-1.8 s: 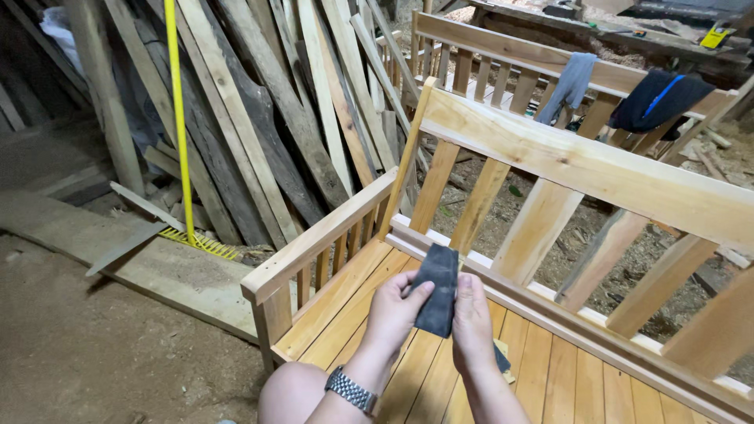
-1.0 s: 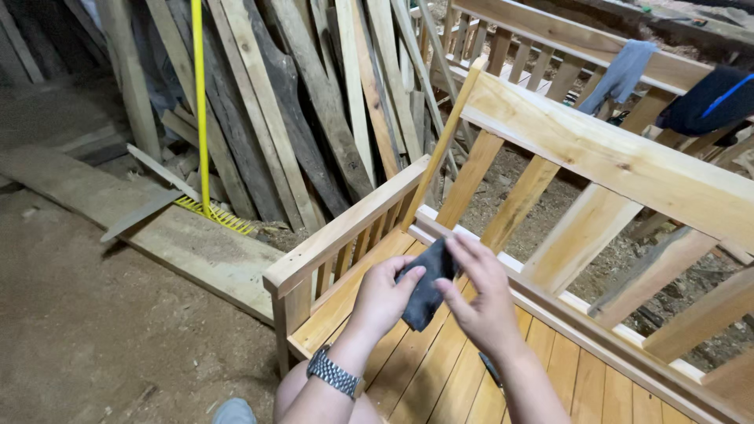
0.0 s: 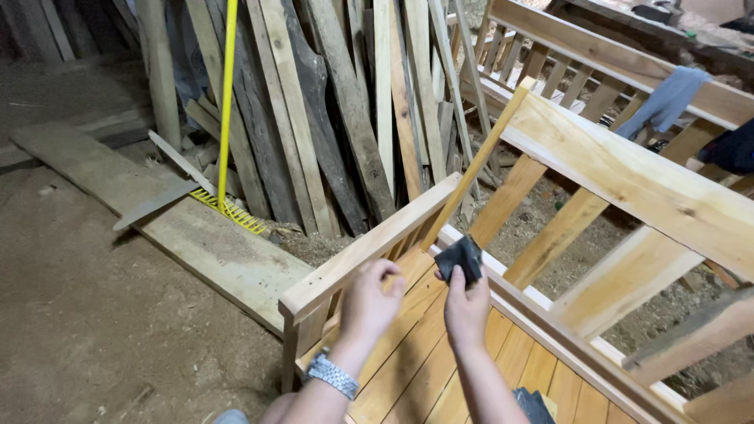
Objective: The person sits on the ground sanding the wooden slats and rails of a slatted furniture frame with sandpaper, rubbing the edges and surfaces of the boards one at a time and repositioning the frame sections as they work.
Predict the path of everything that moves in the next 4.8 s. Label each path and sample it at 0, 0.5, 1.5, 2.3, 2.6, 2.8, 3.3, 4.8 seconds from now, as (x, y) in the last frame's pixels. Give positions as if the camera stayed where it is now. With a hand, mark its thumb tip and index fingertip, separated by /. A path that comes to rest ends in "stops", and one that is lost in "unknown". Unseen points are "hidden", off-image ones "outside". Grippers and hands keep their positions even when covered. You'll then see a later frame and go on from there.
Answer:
folded dark gray sandpaper: (459, 260) (375, 257) (387, 250) (395, 244) (420, 220) (402, 240) (413, 229) (430, 212)
left hand: (400, 282)/(394, 273) (367, 283)/(354, 262) (380, 277)/(354, 266) (375, 282)/(359, 264) (382, 277)/(361, 255) (382, 275)/(386, 242) (383, 274)/(389, 242) (384, 269)/(386, 236)
right hand: (455, 269)/(459, 249) (386, 278)/(375, 253) (402, 263)/(392, 246) (404, 256)/(401, 241) (428, 233)/(422, 219) (410, 262)/(405, 241) (426, 246)/(418, 227) (437, 225)/(433, 214)

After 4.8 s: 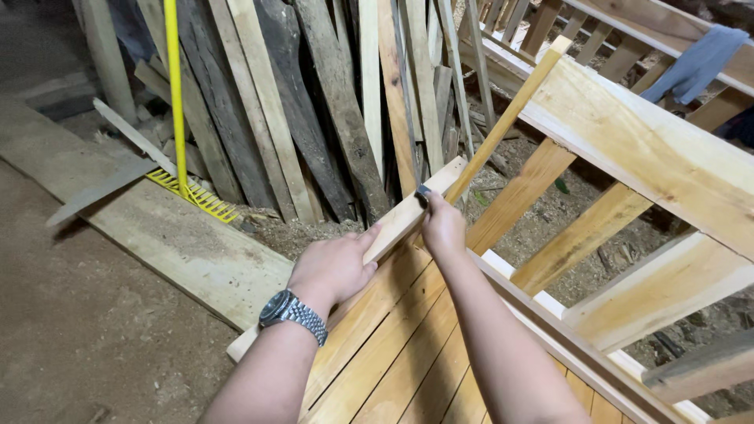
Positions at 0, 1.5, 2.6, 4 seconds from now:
right hand: (432, 210)/(427, 197) (442, 194)/(437, 192) (444, 199)/(437, 191) (434, 193)/(421, 182)

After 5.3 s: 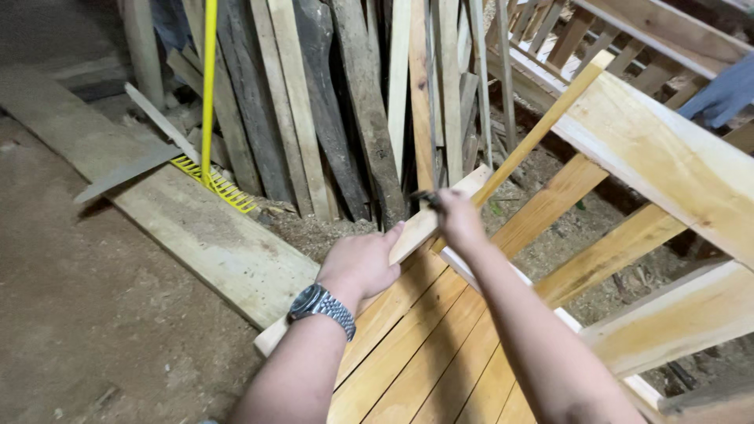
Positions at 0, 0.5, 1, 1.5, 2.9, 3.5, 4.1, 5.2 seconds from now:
folded dark gray sandpaper: (431, 199) (435, 209) (435, 204) (430, 205) (410, 224) (396, 225) (395, 230) (376, 246)
left hand: (394, 267)/(400, 223) (398, 268)/(401, 223) (396, 269)/(400, 220) (392, 269)/(400, 231) (395, 267)/(395, 224) (400, 254)/(379, 240) (359, 259)/(343, 267) (352, 284)/(342, 264)
right hand: (438, 205)/(431, 201) (455, 221)/(446, 198) (449, 215)/(442, 195) (447, 215)/(436, 197) (421, 242)/(419, 222) (409, 241)/(406, 221) (405, 250)/(403, 224) (372, 272)/(383, 243)

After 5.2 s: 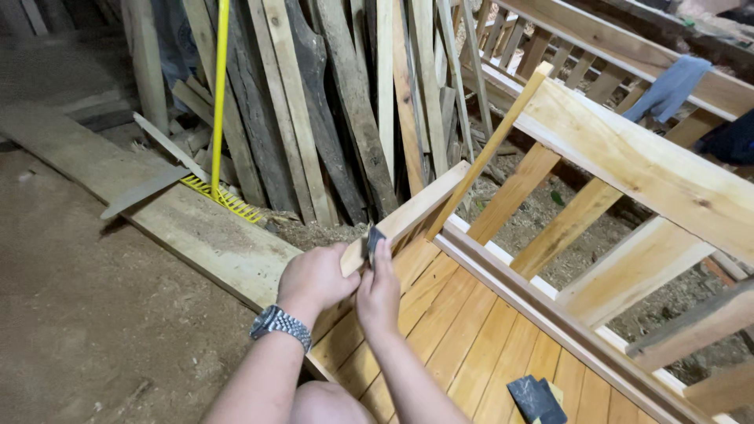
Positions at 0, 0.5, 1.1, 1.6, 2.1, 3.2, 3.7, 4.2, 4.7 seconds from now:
folded dark gray sandpaper: (375, 243) (373, 249) (404, 220) (397, 220) (379, 233) (371, 223) (366, 231) (388, 242) (389, 236)
left hand: (357, 273)/(347, 258) (361, 273)/(347, 254) (362, 272)/(345, 260) (340, 255)/(343, 246) (328, 250)/(328, 236) (345, 245)/(328, 221) (355, 282)/(357, 236) (386, 258)/(387, 234) (379, 241)/(385, 235)
right hand: (373, 267)/(381, 239) (371, 272)/(377, 243) (397, 233)/(405, 218) (399, 241)/(405, 218) (384, 251)/(388, 222) (382, 235)/(375, 223) (380, 245)/(375, 225) (425, 227)/(418, 196) (418, 220)/(409, 197)

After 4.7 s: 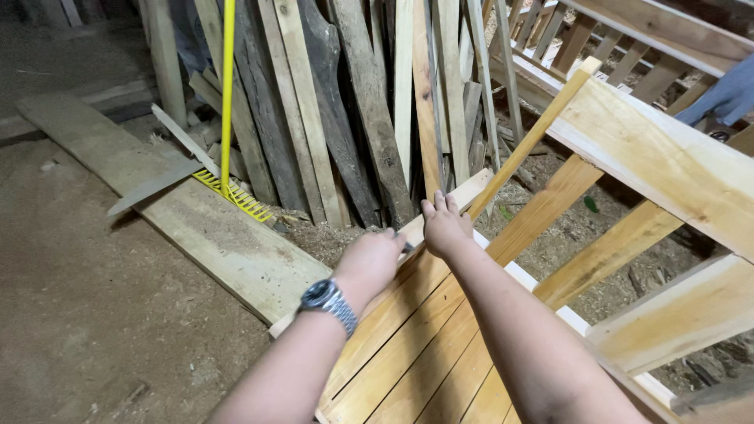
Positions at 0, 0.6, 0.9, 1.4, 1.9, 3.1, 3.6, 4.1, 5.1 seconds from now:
folded dark gray sandpaper: (401, 245) (384, 254) (404, 238) (388, 243) (389, 242) (406, 237) (372, 247) (363, 255) (355, 283)
left hand: (389, 250)/(397, 243) (370, 258)/(373, 248) (397, 235)/(393, 227) (379, 244)/(377, 244) (377, 251)/(377, 240) (396, 246)/(393, 223) (388, 254)/(380, 227) (379, 265)/(375, 236) (373, 301)/(370, 272)
right hand: (435, 226)/(426, 201) (432, 222)/(425, 205) (432, 223)/(425, 204) (431, 220)/(426, 207) (431, 216)/(431, 201) (437, 213)/(434, 187) (435, 212)/(433, 188) (435, 216)/(431, 191) (435, 227)/(424, 191)

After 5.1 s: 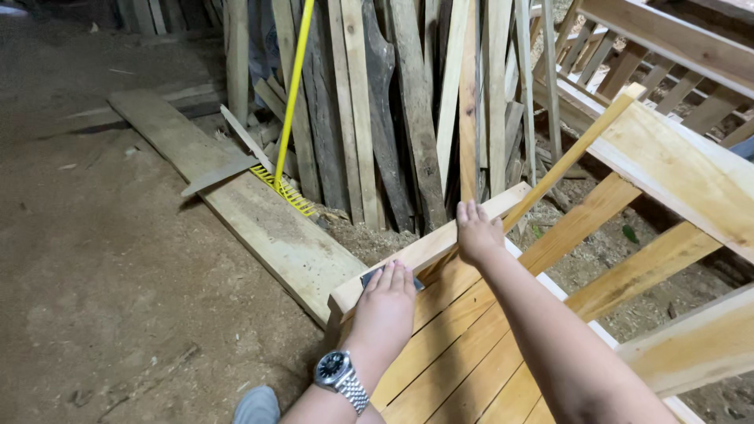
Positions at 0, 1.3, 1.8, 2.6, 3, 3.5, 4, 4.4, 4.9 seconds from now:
folded dark gray sandpaper: (389, 279) (367, 281) (364, 280) (359, 273) (364, 274) (368, 273) (371, 268) (374, 248) (436, 257)
left hand: (404, 298)/(403, 270) (385, 301)/(381, 271) (381, 293)/(377, 265) (379, 290)/(373, 261) (384, 286)/(379, 260) (387, 290)/(385, 263) (395, 282)/(396, 259) (358, 240)/(371, 235) (389, 251)/(392, 244)
right hand: (468, 238)/(460, 202) (437, 258)/(418, 218) (434, 252)/(418, 217) (429, 254)/(414, 218) (428, 258)/(412, 220) (425, 260)/(412, 222) (426, 254)/(412, 217) (423, 252)/(425, 230) (442, 254)/(441, 254)

